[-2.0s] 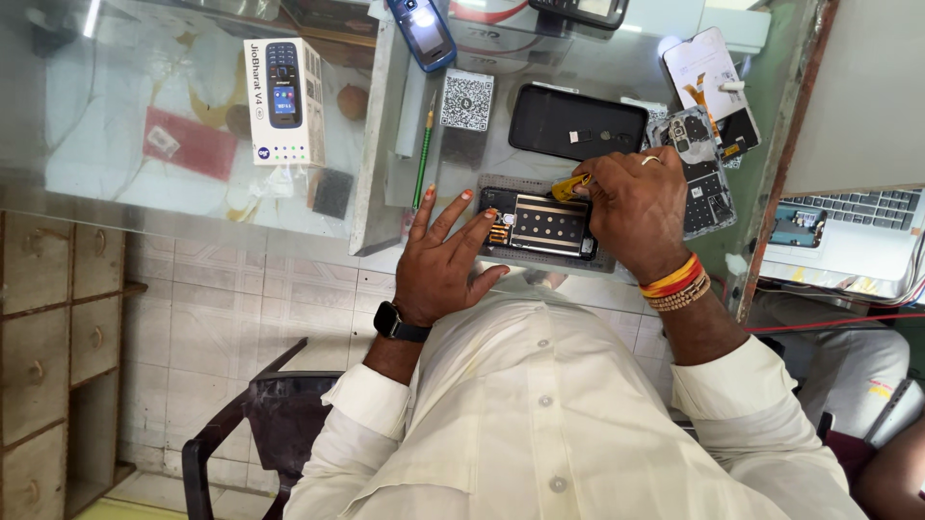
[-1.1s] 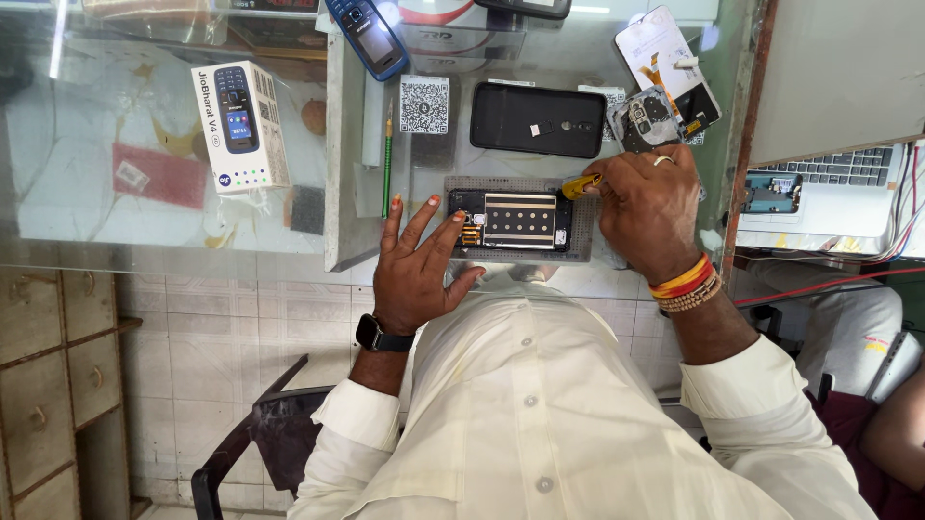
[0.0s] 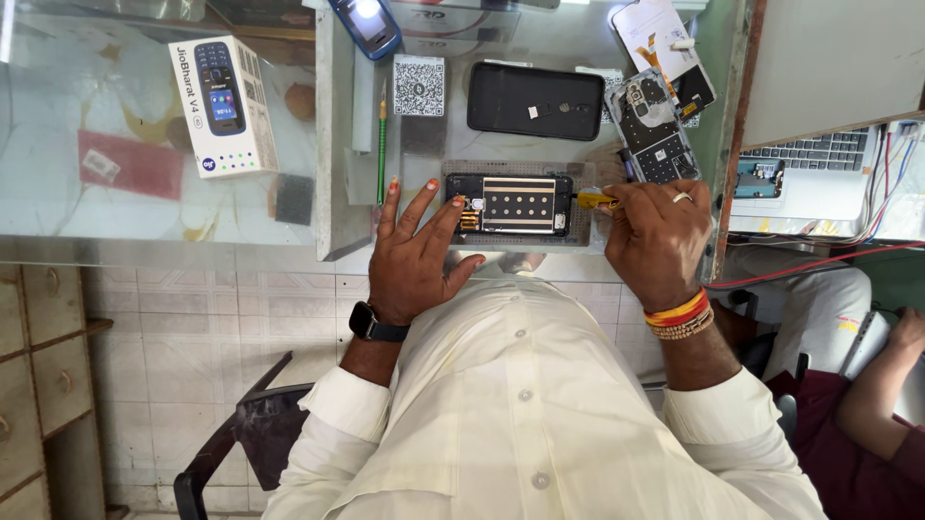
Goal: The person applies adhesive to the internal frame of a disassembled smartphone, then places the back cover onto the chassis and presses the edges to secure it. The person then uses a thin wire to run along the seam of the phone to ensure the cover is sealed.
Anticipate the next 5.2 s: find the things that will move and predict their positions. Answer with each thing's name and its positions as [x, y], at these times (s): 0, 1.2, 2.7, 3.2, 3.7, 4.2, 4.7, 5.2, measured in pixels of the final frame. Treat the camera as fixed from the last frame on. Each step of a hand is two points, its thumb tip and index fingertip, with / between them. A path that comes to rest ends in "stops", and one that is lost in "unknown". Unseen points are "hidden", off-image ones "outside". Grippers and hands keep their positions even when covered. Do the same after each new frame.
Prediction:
adhesive tube: [596, 199] [591, 186] [582, 221] [636, 205] [630, 225] [618, 202] [599, 196] [553, 197]
left hand: [483, 255]/[459, 200] [481, 259]/[456, 203] [473, 265]/[450, 206] [475, 268]/[439, 224] [447, 324]/[446, 321] [422, 307]/[412, 305] [390, 287]/[372, 278] [374, 284]/[363, 273]
right hand: [624, 200]/[611, 192] [616, 186]/[604, 176] [599, 222]/[594, 214] [659, 207]/[649, 199] [650, 225]/[641, 217] [643, 201]/[633, 193] [629, 195]/[612, 188] [577, 193]/[566, 188]

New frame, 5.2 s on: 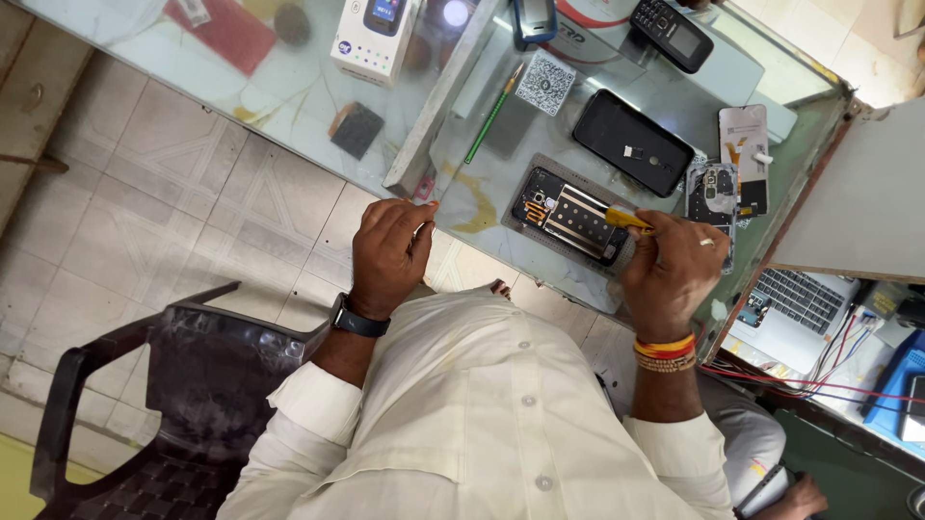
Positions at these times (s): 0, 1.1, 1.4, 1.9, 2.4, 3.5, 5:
adhesive tube: [626, 220] [558, 181] [550, 175] [540, 185] [537, 182] [428, 173] [418, 129]
lavender phone back cover: [711, 199] [711, 199] [711, 199] [711, 199] [711, 199] hidden [800, 232]
left hand: [432, 223]/[433, 206] [412, 229]/[410, 205] [411, 232]/[409, 204] [411, 232]/[408, 206] [410, 233]/[408, 205] [438, 201]/[441, 164] [433, 161]/[420, 97]
right hand: [648, 225]/[642, 216] [588, 186]/[576, 176] [582, 181]/[570, 166] [572, 191]/[556, 178] [573, 185]/[554, 175] [546, 211]/[558, 194] [751, 283]/[773, 248]

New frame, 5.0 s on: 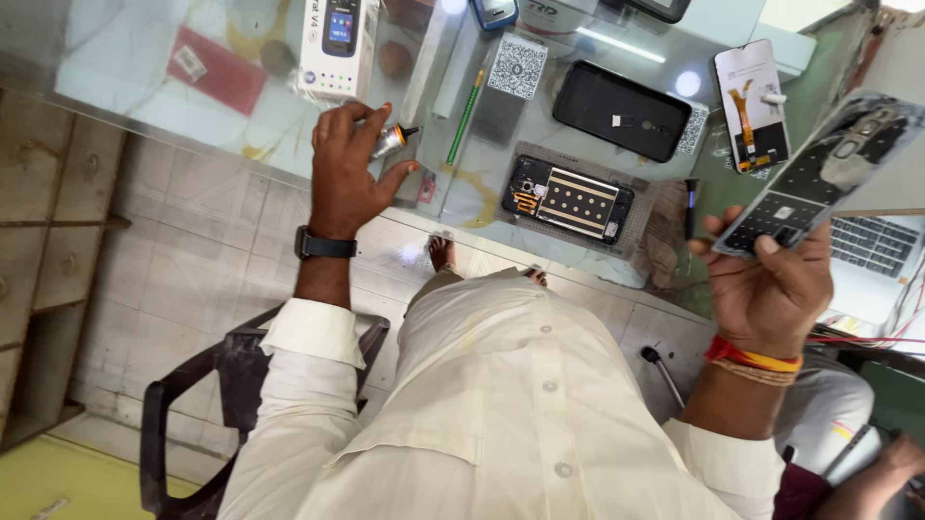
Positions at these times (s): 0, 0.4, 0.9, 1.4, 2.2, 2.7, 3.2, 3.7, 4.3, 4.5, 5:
adhesive tube: [387, 140] [384, 143] [368, 150] stops
lavender phone back cover: [817, 173] [780, 176] [562, 204] [549, 203] [544, 202] [543, 202] [541, 202] [539, 206] [533, 201] [533, 201] [523, 204]
left hand: [414, 166]/[386, 107] [407, 164]/[379, 121] [485, 220]/[478, 157] [511, 224]/[527, 146] [509, 218]/[532, 145] [512, 218]/[532, 145] [514, 216]/[531, 145] [512, 219]/[530, 149] [510, 214]/[528, 160] [513, 207]/[535, 160] [509, 194]/[531, 159]
right hand: [765, 239]/[786, 197] [824, 233]/[755, 184] [579, 239]/[599, 187] [566, 235]/[575, 191] [564, 234]/[567, 193] [565, 233]/[566, 192] [562, 231]/[563, 192] [542, 252]/[555, 201] [548, 231]/[535, 205] stops

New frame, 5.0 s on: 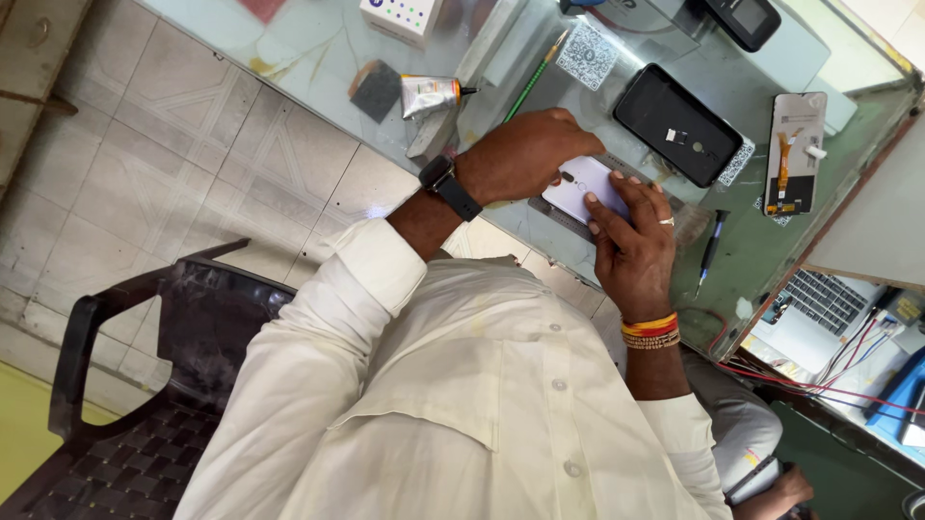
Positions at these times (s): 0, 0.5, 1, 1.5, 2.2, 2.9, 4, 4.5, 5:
lavender phone back cover: [588, 191] [585, 192] [591, 197] [615, 215] [620, 215] [620, 214] [633, 217] stops
left hand: [560, 179]/[596, 149] [554, 174]/[585, 155] [561, 194]/[570, 175] [606, 186]/[595, 180] [594, 191]/[623, 179] [584, 191]/[622, 184] [613, 210]/[634, 207] [590, 223]/[640, 209] [590, 218]/[634, 207]
right hand: [595, 221]/[587, 198] [591, 221]/[584, 197] [589, 224]/[588, 200] [615, 250]/[658, 202] [633, 262]/[673, 221] [636, 265]/[658, 245] [649, 262]/[658, 247] [651, 258]/[664, 246] [645, 244]/[695, 227]

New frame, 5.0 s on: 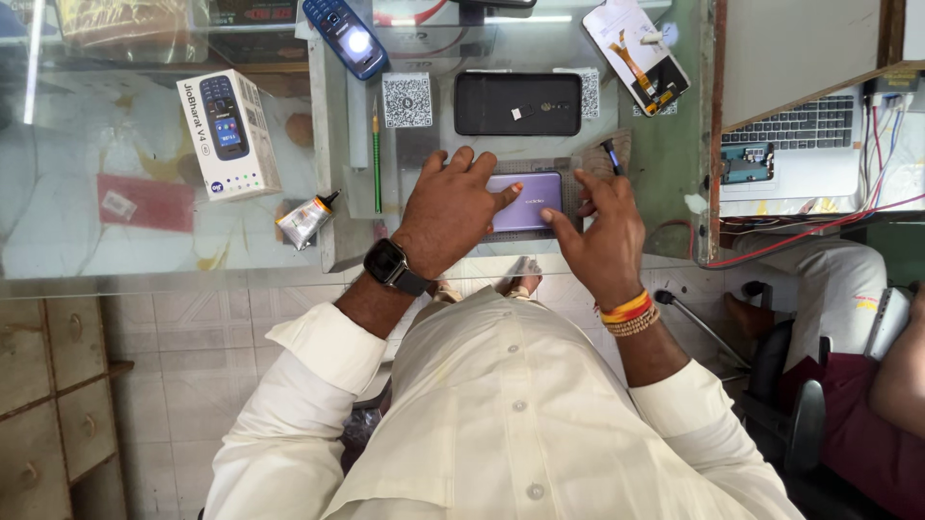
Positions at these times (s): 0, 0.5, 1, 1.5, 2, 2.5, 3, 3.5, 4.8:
smartphone body: hidden [494, 199] [501, 199] [498, 206] [511, 210] [506, 229] [506, 223] [519, 217] [509, 187]
lavender phone back cover: [515, 202] [492, 199] [501, 201] [496, 208] [510, 213] [505, 234] [506, 226] [519, 224] hidden
left hand: [487, 223]/[515, 192] [450, 209]/[449, 150] [457, 211]/[449, 188] [456, 208]/[448, 195] [470, 206]/[461, 191] [464, 226]/[458, 204] [464, 221]/[454, 200] [515, 239]/[509, 217] [489, 206]/[494, 200]
right hand: [545, 215]/[576, 174] [529, 211]/[561, 171] [525, 200]/[539, 177] [524, 198]/[530, 189] [536, 215]/[544, 208] [523, 241]/[530, 233] [545, 224]/[556, 200] [525, 246]/[551, 187] [543, 225]/[536, 209]

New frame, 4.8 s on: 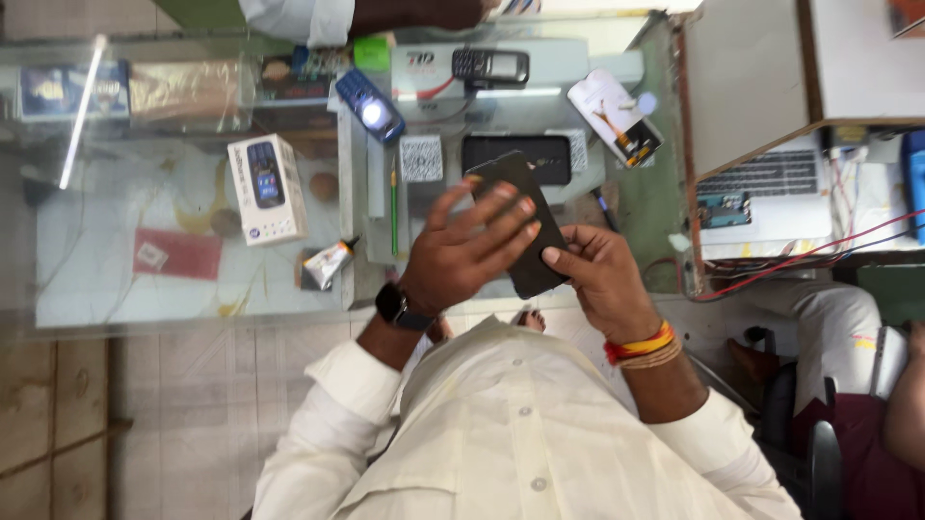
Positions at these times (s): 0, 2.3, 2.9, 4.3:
smartphone body: [520, 224] [496, 236] [401, 256] [520, 215]
left hand: [507, 237]/[512, 229] [494, 246]/[493, 224] [411, 270]/[404, 250] [522, 225]/[527, 204]

